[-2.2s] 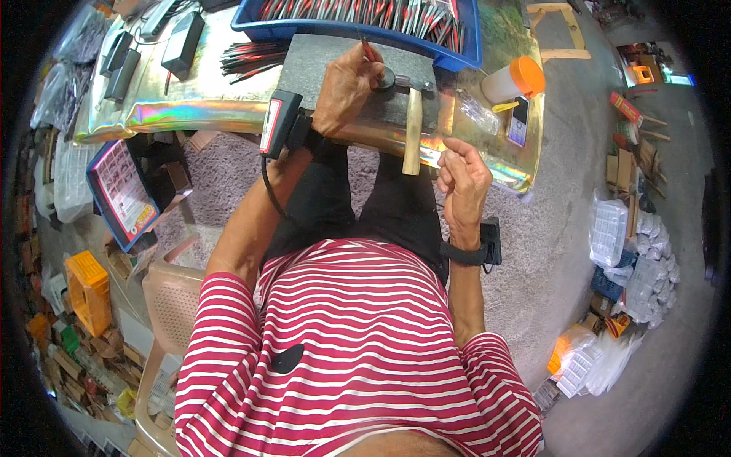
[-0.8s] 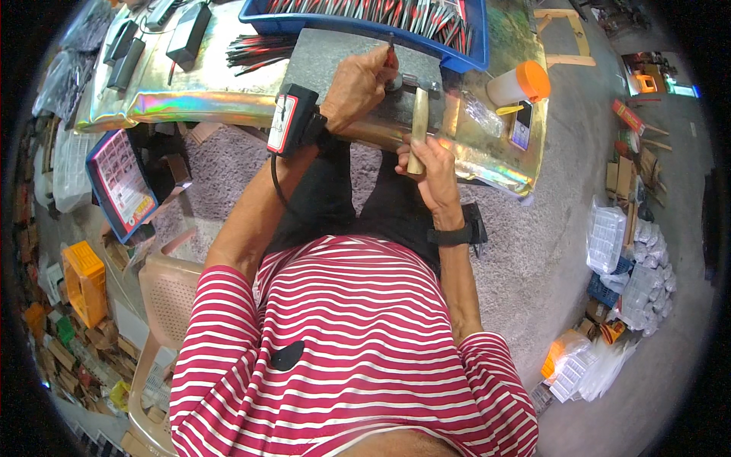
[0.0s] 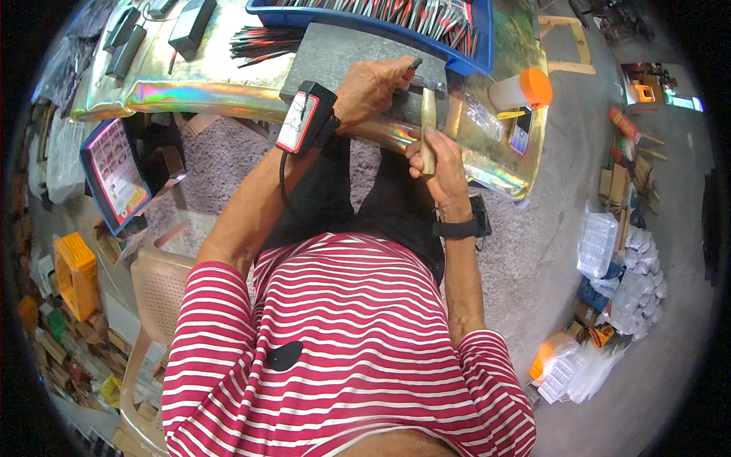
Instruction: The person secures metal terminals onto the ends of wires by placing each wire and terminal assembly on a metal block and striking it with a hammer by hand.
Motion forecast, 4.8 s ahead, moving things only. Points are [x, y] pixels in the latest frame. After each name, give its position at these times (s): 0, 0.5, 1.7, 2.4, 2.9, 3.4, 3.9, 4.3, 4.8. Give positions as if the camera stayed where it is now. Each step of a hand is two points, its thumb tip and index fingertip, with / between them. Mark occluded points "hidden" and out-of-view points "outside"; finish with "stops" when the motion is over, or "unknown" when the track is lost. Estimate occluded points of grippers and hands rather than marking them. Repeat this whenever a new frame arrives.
wooden-handled hammer: [428, 119] [479, 100] [471, 101] [428, 118] [423, 121] stops
red and black wire piece: [411, 70] [417, 70] [421, 67] [359, 53] [346, 35] outside hidden hidden hidden
left hand: [397, 82]/[404, 74] [407, 79]/[407, 76] [406, 83]/[412, 74] [375, 52]/[382, 62] [364, 32]/[370, 42] outside [357, 5]/[352, 5] outside [253, 64]/[255, 61]
right hand: [430, 129]/[415, 133] [478, 126]/[468, 133] [473, 129]/[480, 133] [437, 126]/[418, 135] [426, 135]/[410, 149] [433, 145]/[433, 145] [502, 187]/[494, 168] unknown

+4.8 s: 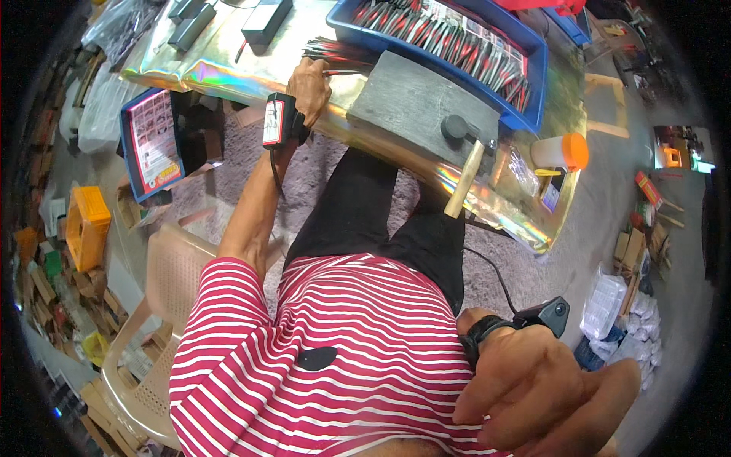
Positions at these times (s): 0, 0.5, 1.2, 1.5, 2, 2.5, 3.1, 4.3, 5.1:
red and black wire piece: hidden [344, 77] [342, 79] [342, 80] [343, 79] [336, 83] [326, 75] hidden [387, 111]
left hand: [320, 74]/[321, 71] [327, 73]/[327, 69] [322, 77]/[322, 72] [326, 77]/[324, 71] [327, 76]/[325, 71] [322, 76]/[319, 71] [308, 77]/[307, 73] [355, 70]/[352, 68] [395, 106]/[409, 115]

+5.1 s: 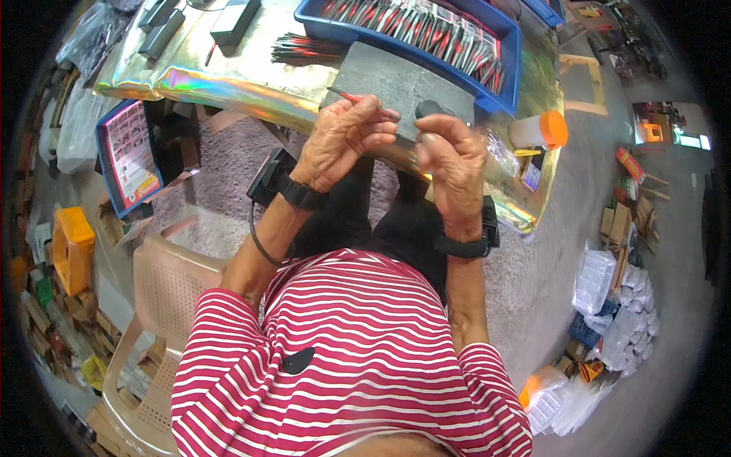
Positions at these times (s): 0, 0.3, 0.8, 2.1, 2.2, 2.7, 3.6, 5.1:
wooden-handled hammer: [448, 152] [448, 152] [448, 152] [448, 152] [448, 152] [448, 152] [448, 152] [622, 159]
red and black wire piece: [358, 102] [376, 118] [376, 119] [398, 100] [409, 94] [424, 86] [430, 88] [451, 106]
left hand: [366, 96]/[380, 104] [377, 112]/[393, 123] [382, 115]/[394, 126] [418, 120]/[414, 117] [424, 112]/[421, 107] [433, 99]/[429, 99] [431, 103]/[429, 100] [436, 111]/[442, 104]
right hand: [428, 134]/[422, 124] [418, 137]/[418, 127] [415, 141]/[418, 132] [430, 142]/[433, 134] [435, 141]/[434, 129] [469, 171]/[468, 161] [454, 176]/[450, 175] [580, 185]/[575, 174]

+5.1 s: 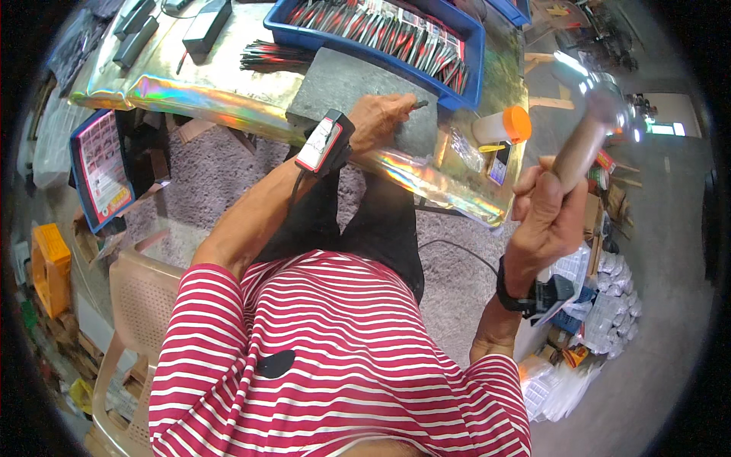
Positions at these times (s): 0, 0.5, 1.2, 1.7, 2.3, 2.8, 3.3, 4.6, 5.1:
wooden-handled hammer: [584, 143] [447, 145] [415, 152] stops
left hand: [401, 112]/[406, 105] [406, 120]/[408, 112] [350, 27]/[351, 9] [348, 32]/[345, 16] [248, 67]/[247, 61] [261, 64]/[265, 52] [262, 72]/[264, 64] [341, 144]/[342, 139] [337, 128]/[337, 121]
right hand: [543, 172]/[537, 161] [445, 163]/[435, 173] [418, 161]/[405, 175] [450, 153]/[446, 156] [450, 149]/[453, 156] [452, 149]/[457, 158] [449, 155]/[451, 157] [433, 129]/[428, 126] [413, 137]/[408, 139]

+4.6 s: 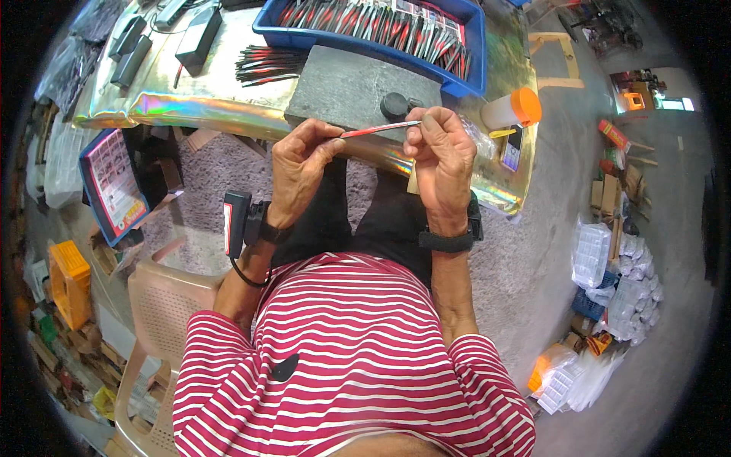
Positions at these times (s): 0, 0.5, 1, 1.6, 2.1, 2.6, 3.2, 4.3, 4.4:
wooden-handled hammer: [413, 174] [413, 174] [413, 174] [413, 174] [413, 174] [413, 174] [444, 131] [470, 116] [469, 121]
red and black wire piece: [375, 129] [368, 125] [351, 111] [382, 83] [388, 79] [396, 85] [412, 96] [415, 89] [412, 94]
left hand: [341, 142]/[341, 136] [335, 126]/[334, 119] [378, 121]/[379, 116] [392, 96]/[393, 94] [391, 95]/[392, 93] [387, 101]/[397, 93] [395, 105]/[401, 101] [399, 105]/[408, 98] [398, 105]/[407, 97]
right hand: [433, 118]/[428, 115] [414, 128]/[410, 130] [400, 129]/[396, 132] [410, 128]/[402, 113] [453, 163]/[448, 153] [432, 159]/[420, 168] [444, 147]/[431, 155] [471, 144]/[476, 146] [471, 145]/[475, 148]

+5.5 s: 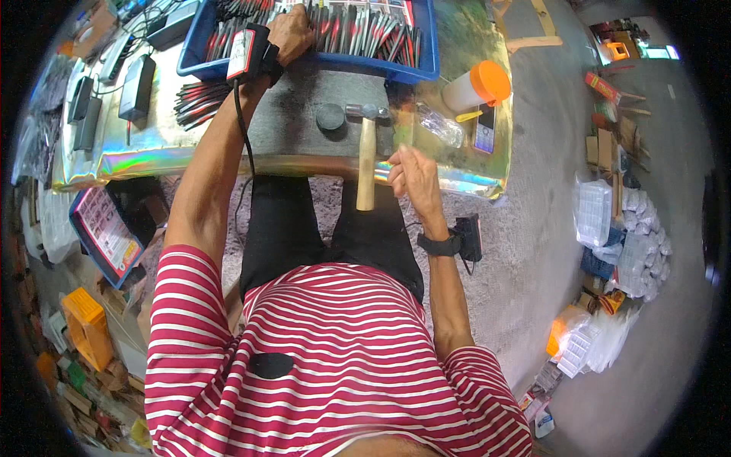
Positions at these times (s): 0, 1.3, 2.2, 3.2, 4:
red and black wire piece: hidden [212, 115] [219, 116] [334, 182] [316, 174]
left hand: [305, 28]/[301, 12] [194, 139]/[195, 130] [208, 126]/[205, 123] [319, 192]/[322, 188] [290, 181]/[293, 174]
right hand: [403, 148]/[393, 165] [427, 116]/[437, 117] [430, 123]/[431, 125] [381, 151]/[374, 146] [360, 153]/[357, 154]

